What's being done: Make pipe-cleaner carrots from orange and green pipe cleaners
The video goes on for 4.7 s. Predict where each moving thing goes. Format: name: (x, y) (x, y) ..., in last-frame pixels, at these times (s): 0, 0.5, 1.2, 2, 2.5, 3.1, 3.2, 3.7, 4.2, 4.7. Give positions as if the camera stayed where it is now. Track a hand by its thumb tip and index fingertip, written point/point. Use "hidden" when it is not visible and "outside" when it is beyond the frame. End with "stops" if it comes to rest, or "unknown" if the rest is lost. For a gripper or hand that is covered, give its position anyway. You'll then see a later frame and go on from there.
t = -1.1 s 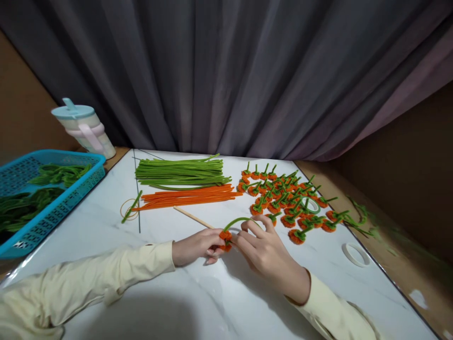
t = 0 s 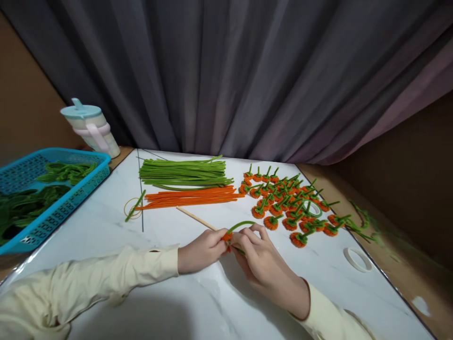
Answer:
left hand: (231, 242)/(225, 248) (231, 242)/(229, 245) (226, 250)/(226, 256) (227, 245)/(234, 250) (234, 230)/(234, 240) (236, 233)/(235, 239) (235, 232)/(233, 239) (233, 231)/(230, 238) (234, 238)/(231, 242) (233, 224)/(227, 238)
right hand: (240, 248)/(230, 250) (240, 245)/(241, 253) (238, 242)/(233, 248) (240, 258)/(233, 261) (244, 246)/(242, 257) (241, 244)/(237, 252) (238, 242)/(235, 249) (238, 246)/(234, 252) (230, 238)/(233, 253) (244, 248)/(234, 243)

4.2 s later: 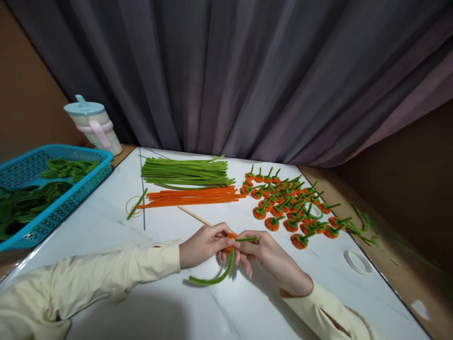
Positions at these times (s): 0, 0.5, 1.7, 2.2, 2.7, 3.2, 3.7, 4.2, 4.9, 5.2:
orange pipe-cleaner carrot with green stem: (231, 240) (230, 238) (232, 239) (232, 232) (231, 228) (231, 229) (231, 241) (234, 232) (232, 241) (233, 241)
left hand: (236, 238)/(233, 242) (235, 225)/(229, 238) (230, 236)/(233, 246) (233, 238)/(239, 229) (233, 223)/(233, 229) (230, 218)/(234, 226) (234, 231)/(230, 233) (230, 223)/(230, 228) (232, 233)/(233, 240) (232, 235)/(235, 241)
right hand: (232, 238)/(235, 253) (247, 248)/(236, 243) (229, 240)/(229, 254) (236, 235)/(235, 244) (253, 228)/(251, 229) (242, 239)/(237, 232) (235, 245)/(233, 240) (243, 239)/(235, 227) (242, 244)/(233, 236) (242, 244)/(233, 235)

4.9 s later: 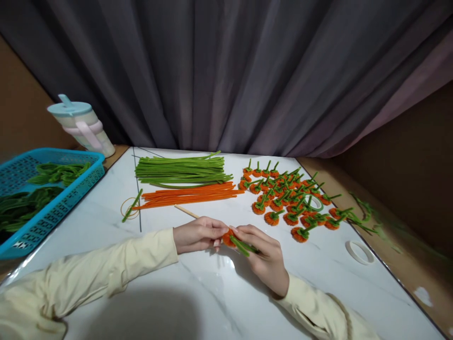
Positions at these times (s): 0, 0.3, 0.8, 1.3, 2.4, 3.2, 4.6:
orange pipe-cleaner carrot with green stem: (230, 239) (230, 239) (231, 232) (231, 235) (229, 228) stops
left hand: (229, 231)/(231, 238) (230, 232)/(233, 238) (229, 226)/(232, 234) (230, 232)/(230, 234) (222, 235)/(230, 229) (229, 237)/(231, 236) (226, 216)/(227, 217)

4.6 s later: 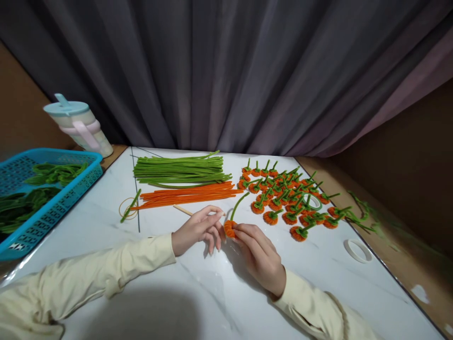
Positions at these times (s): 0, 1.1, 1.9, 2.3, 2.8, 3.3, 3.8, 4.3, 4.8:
orange pipe-cleaner carrot with green stem: (230, 229) (226, 237) (227, 237) (228, 237) (231, 231) (228, 227) (227, 231) (236, 228) (229, 232)
left hand: (224, 216)/(225, 217) (230, 245)/(227, 233) (229, 239)/(225, 221) (231, 240)/(225, 227) (229, 227)/(223, 228) (223, 228)/(224, 223) (224, 231)/(226, 231) (223, 220)/(225, 231) (227, 229)/(229, 227)
right hand: (242, 241)/(230, 233) (237, 245)/(230, 239) (230, 247)/(227, 227) (238, 244)/(225, 235) (233, 241)/(236, 225) (237, 232)/(232, 225) (237, 233)/(229, 231) (242, 226)/(239, 223) (238, 228)/(237, 224)

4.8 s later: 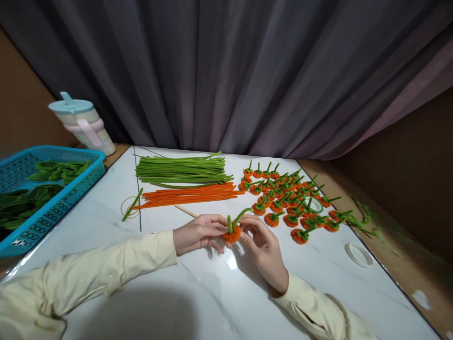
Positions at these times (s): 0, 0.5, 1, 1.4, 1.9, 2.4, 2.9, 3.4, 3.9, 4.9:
right hand: (241, 230)/(239, 225) (241, 230)/(238, 235) (243, 234)/(237, 240) (244, 234)/(239, 240) (240, 238)/(236, 235) (241, 240)/(233, 235) (242, 240)/(234, 234) (241, 239)/(231, 232) stops

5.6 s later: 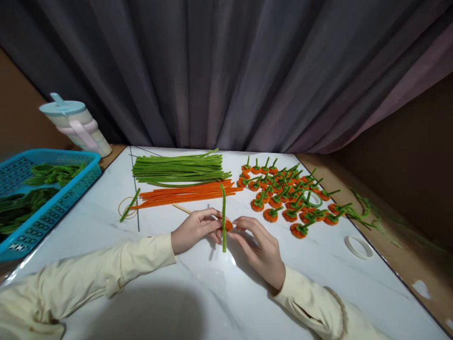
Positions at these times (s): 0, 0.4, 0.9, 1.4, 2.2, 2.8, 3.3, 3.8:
orange pipe-cleaner carrot with green stem: (226, 225) (225, 224) (227, 223) (227, 230) (227, 230) (229, 227) (233, 221) (239, 214)
wooden stick: (188, 212) (188, 212) (188, 212) (188, 212) (188, 212) (181, 235) (186, 237) (186, 237)
left hand: (226, 222)/(227, 224) (224, 221)/(227, 218) (225, 218)/(227, 221) (227, 221)/(224, 226) (227, 222)/(221, 230) (223, 225)/(226, 223) (205, 209)/(200, 213) (214, 206)/(210, 199)
right hand: (238, 233)/(234, 230) (232, 233)/(232, 229) (235, 230)/(229, 218) (229, 237)/(226, 226) (239, 239)/(226, 227) (233, 230)/(230, 223) (235, 225)/(242, 221) (243, 219)/(249, 215)

